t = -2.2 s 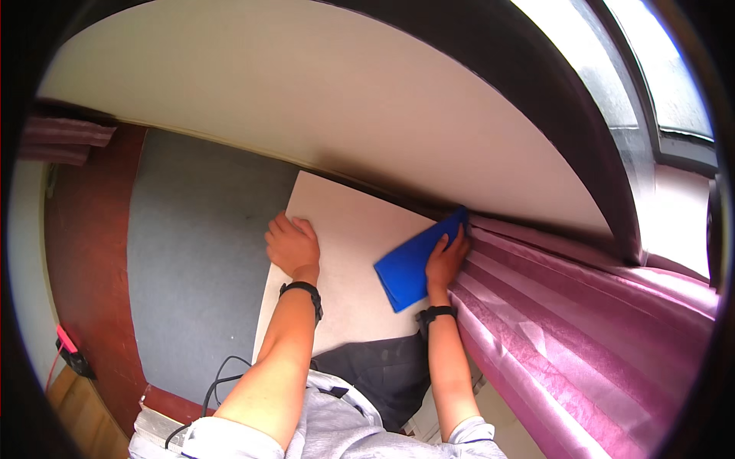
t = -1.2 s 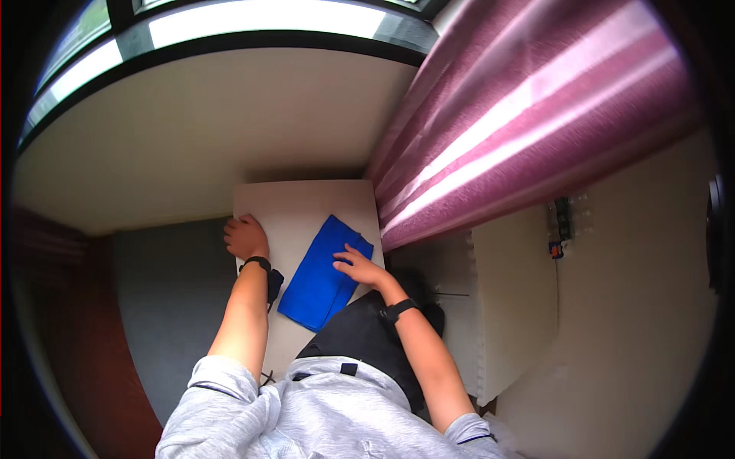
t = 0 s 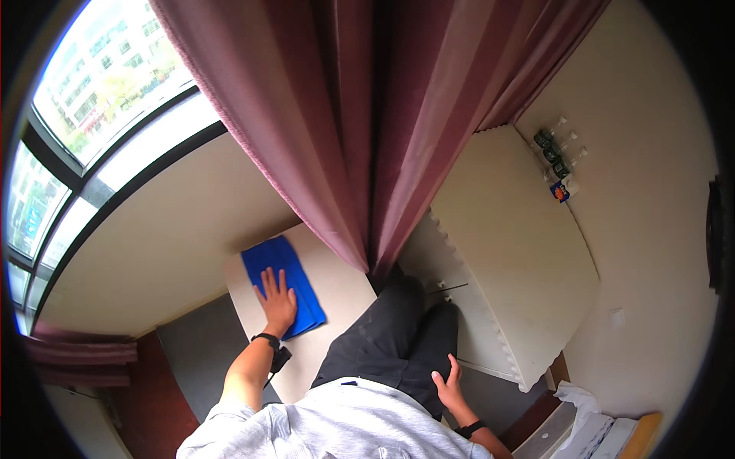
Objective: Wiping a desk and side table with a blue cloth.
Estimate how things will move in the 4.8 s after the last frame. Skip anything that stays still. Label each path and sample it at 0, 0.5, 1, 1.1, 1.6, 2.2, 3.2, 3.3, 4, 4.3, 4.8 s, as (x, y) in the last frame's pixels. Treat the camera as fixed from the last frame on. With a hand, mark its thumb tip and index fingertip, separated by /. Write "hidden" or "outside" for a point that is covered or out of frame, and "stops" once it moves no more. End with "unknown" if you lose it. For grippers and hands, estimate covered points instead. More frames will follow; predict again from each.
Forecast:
blue cloth: (284, 287) (324, 263) (259, 289) (269, 291) (269, 291) (273, 288) (272, 289) (270, 289) (322, 266) (316, 268) (243, 294)
pink striped curtain: (367, 92) (367, 92) (367, 92) (367, 92) (404, 67) (329, 79) (299, 118) stops
left hand: (290, 291)/(278, 271) (328, 270)/(321, 248) (268, 292)/(253, 276) (275, 294)/(260, 277) (285, 292)/(270, 273) (283, 296)/(269, 276) (280, 291)/(268, 271) (279, 291)/(267, 271) (327, 274)/(324, 251) (312, 276)/(313, 254) (249, 299)/(238, 279)
right hand: (432, 375)/(451, 355) (433, 375)/(451, 357) (437, 372)/(455, 353) (433, 367)/(450, 341) (364, 215)/(391, 201) (305, 191)/(304, 195) (327, 302)/(324, 286) (336, 302)/(333, 286) (477, 334)/(502, 301) (478, 333)/(501, 300) unknown

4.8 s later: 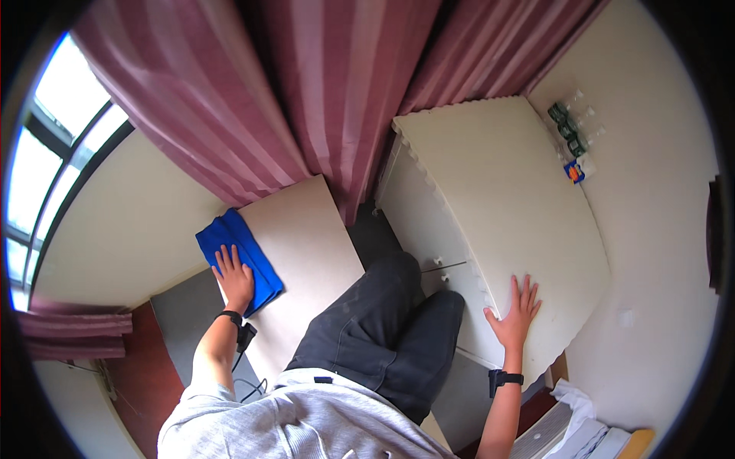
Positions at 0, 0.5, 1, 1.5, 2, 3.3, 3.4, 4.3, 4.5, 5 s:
blue cloth: (240, 260) (328, 252) (243, 265) (318, 230) (324, 277) (345, 310) (346, 310) (357, 309) (351, 313) (266, 334)
left hand: (246, 266)/(235, 245) (331, 265)/(331, 240) (252, 267)/(238, 250) (345, 258)/(341, 232) (363, 300)/(349, 272) (392, 341)/(357, 335) unknown

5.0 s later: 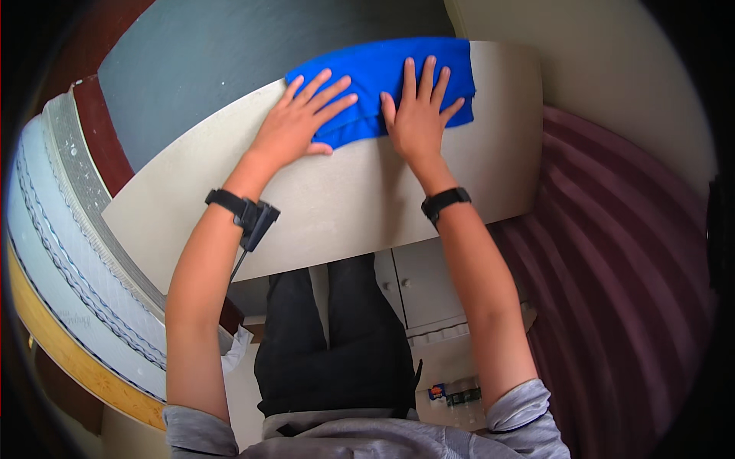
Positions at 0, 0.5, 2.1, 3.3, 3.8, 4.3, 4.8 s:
blue cloth: (379, 90) (374, 232) (232, 108) (210, 243) (148, 217) (176, 239) (215, 199)
left hand: (327, 155)/(358, 100) (324, 263)/(352, 238) (211, 150)/(191, 123) (203, 260)/(182, 251) (143, 227)/(128, 224) (236, 304)/(231, 299) (257, 320)/(264, 309)
right hand: (385, 100)/(413, 68) (374, 262)/(385, 227) (268, 146)/(263, 117) (249, 253)/(239, 245) (179, 223)/(168, 213) (185, 236)/(169, 225) (245, 217)/(241, 201)

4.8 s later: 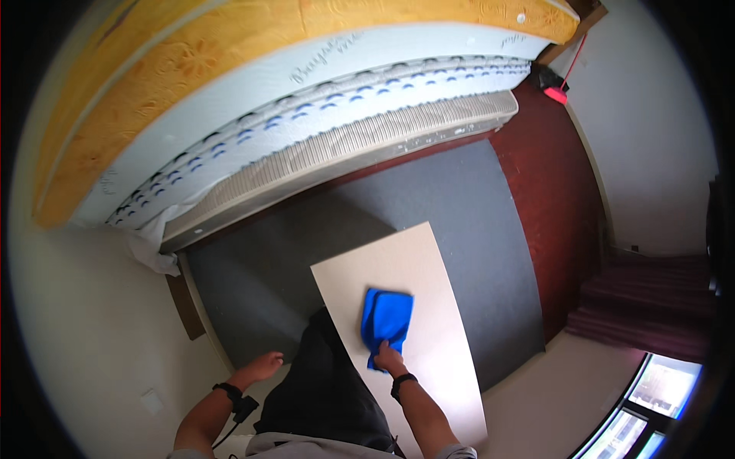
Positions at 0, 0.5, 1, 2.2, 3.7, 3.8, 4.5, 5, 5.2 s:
blue cloth: (387, 321) (352, 343) (335, 315) (343, 306) (445, 272) (416, 271) (465, 286) (458, 358) (452, 389)
left hand: (286, 363)/(284, 357) (262, 387)/(266, 384) (227, 343)/(228, 339) (243, 186)/(246, 188) (518, 156)/(511, 156) (531, 181)/(524, 179) (540, 273)/(535, 274) (542, 310)/(541, 305) (537, 296)/(531, 289)
right hand: (382, 357)/(389, 349) (371, 351)/(372, 345) (342, 335)/(345, 327) (349, 322)/(346, 323) (408, 267)/(411, 264) (392, 255)/(391, 256) (452, 279)/(448, 285) (445, 307)/(438, 310) (442, 397)/(436, 398)

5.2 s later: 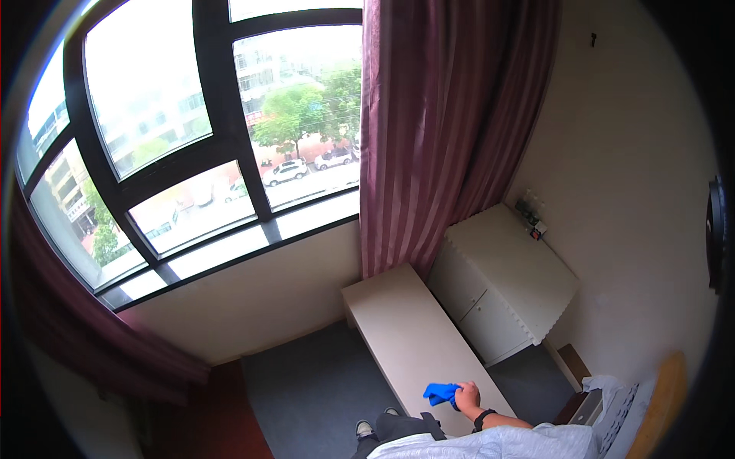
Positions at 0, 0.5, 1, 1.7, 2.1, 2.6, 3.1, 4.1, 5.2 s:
blue cloth: (442, 395) (425, 351) (422, 365) (487, 384) (491, 381) (481, 386) (463, 390) (473, 389) (485, 412)
left hand: outside (371, 446)/(366, 443) (367, 455)/(362, 452) (484, 400)/(486, 384) (477, 389)/(477, 383) (474, 389)/(474, 379) (456, 392)/(453, 377) (454, 385)/(455, 376) (453, 382)/(446, 374)
right hand: (457, 390)/(456, 386) (439, 369)/(439, 366) (437, 380)/(437, 377) (495, 390)/(488, 392) (494, 408)/(499, 404) (494, 408)/(500, 406) (494, 408)/(499, 406) (471, 389)/(484, 381) (490, 412)/(488, 398)

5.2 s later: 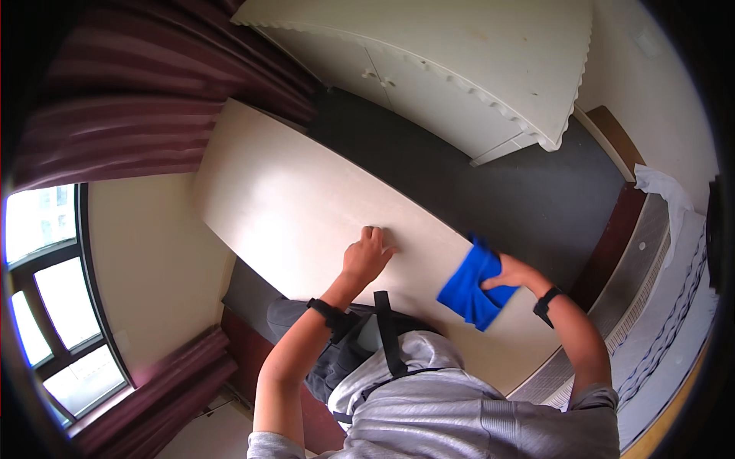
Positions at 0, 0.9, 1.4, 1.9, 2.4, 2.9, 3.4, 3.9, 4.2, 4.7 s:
blue cloth: (477, 285) (316, 181) (249, 137) (252, 130) (446, 268) (444, 260) (508, 274) (327, 181) (281, 250) (306, 148)
left hand: (394, 250)/(378, 238) (275, 185)/(267, 185) (293, 188)/(271, 191) (298, 190)/(274, 192) (287, 194)/(265, 196) (293, 179)/(267, 184) (298, 294)/(292, 281) (298, 308)/(293, 299) (294, 308)/(287, 297) (289, 299)/(292, 294)
right hand: (484, 288)/(481, 249) (311, 180)/(337, 163) (239, 136)/(261, 121) (246, 134)/(262, 112) (448, 278)/(457, 244) (452, 266)/(467, 244) (492, 280)/(496, 241) (324, 196)/(325, 152) (289, 263)/(267, 243) (302, 158)/(301, 127)

